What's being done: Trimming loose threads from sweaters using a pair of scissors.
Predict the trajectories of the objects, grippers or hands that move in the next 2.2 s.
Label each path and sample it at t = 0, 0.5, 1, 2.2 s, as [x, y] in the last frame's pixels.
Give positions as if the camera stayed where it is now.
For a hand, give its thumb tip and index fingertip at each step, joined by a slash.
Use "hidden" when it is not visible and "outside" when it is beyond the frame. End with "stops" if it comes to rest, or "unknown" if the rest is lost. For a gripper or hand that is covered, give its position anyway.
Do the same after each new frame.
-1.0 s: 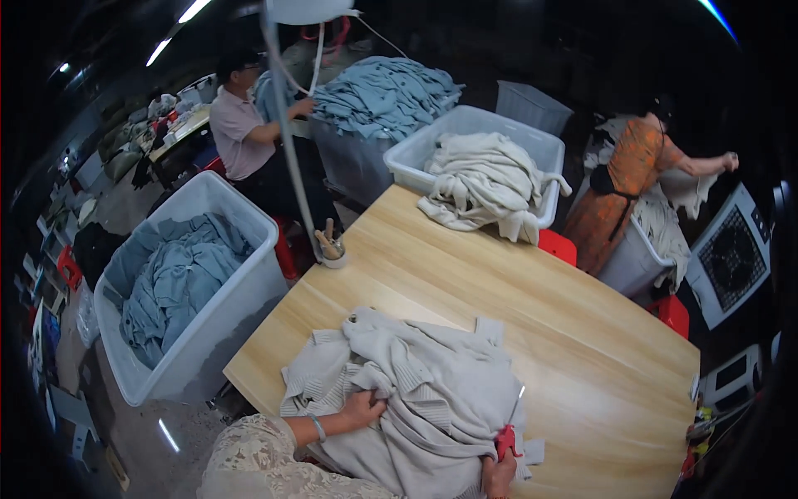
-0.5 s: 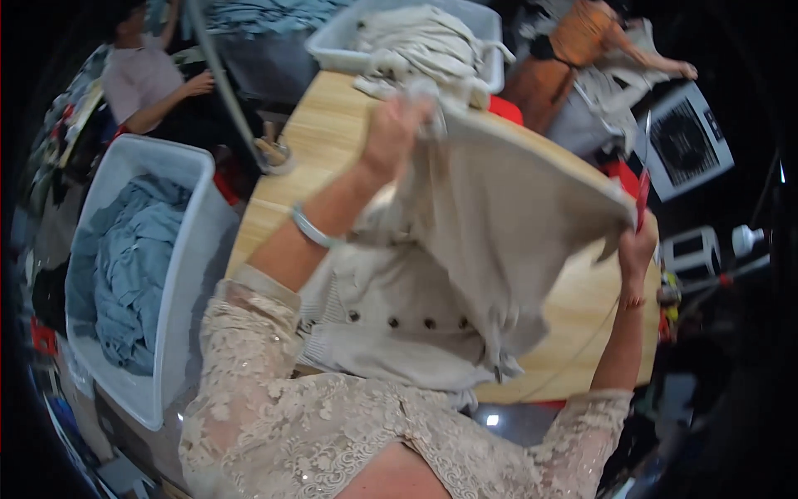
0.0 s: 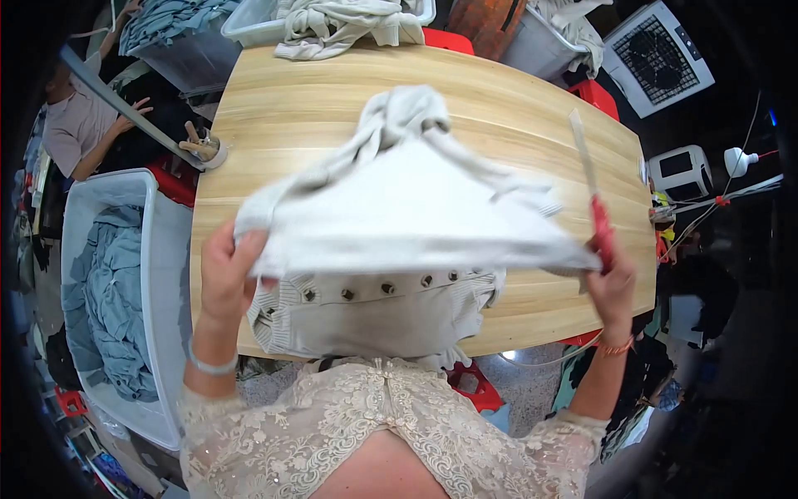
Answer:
light beige knit sweater: [405, 206] [380, 253] [386, 252] [371, 246]
red-handled scissors: [596, 210] [523, 279] [519, 270] [511, 314]
left hand: [260, 234]/[270, 220] [240, 330]/[237, 305] [431, 309]/[433, 282] [451, 312]/[459, 286]
right hand: [591, 260]/[593, 241] [529, 322]/[524, 315] [532, 294]/[536, 280] [521, 336]/[523, 326]

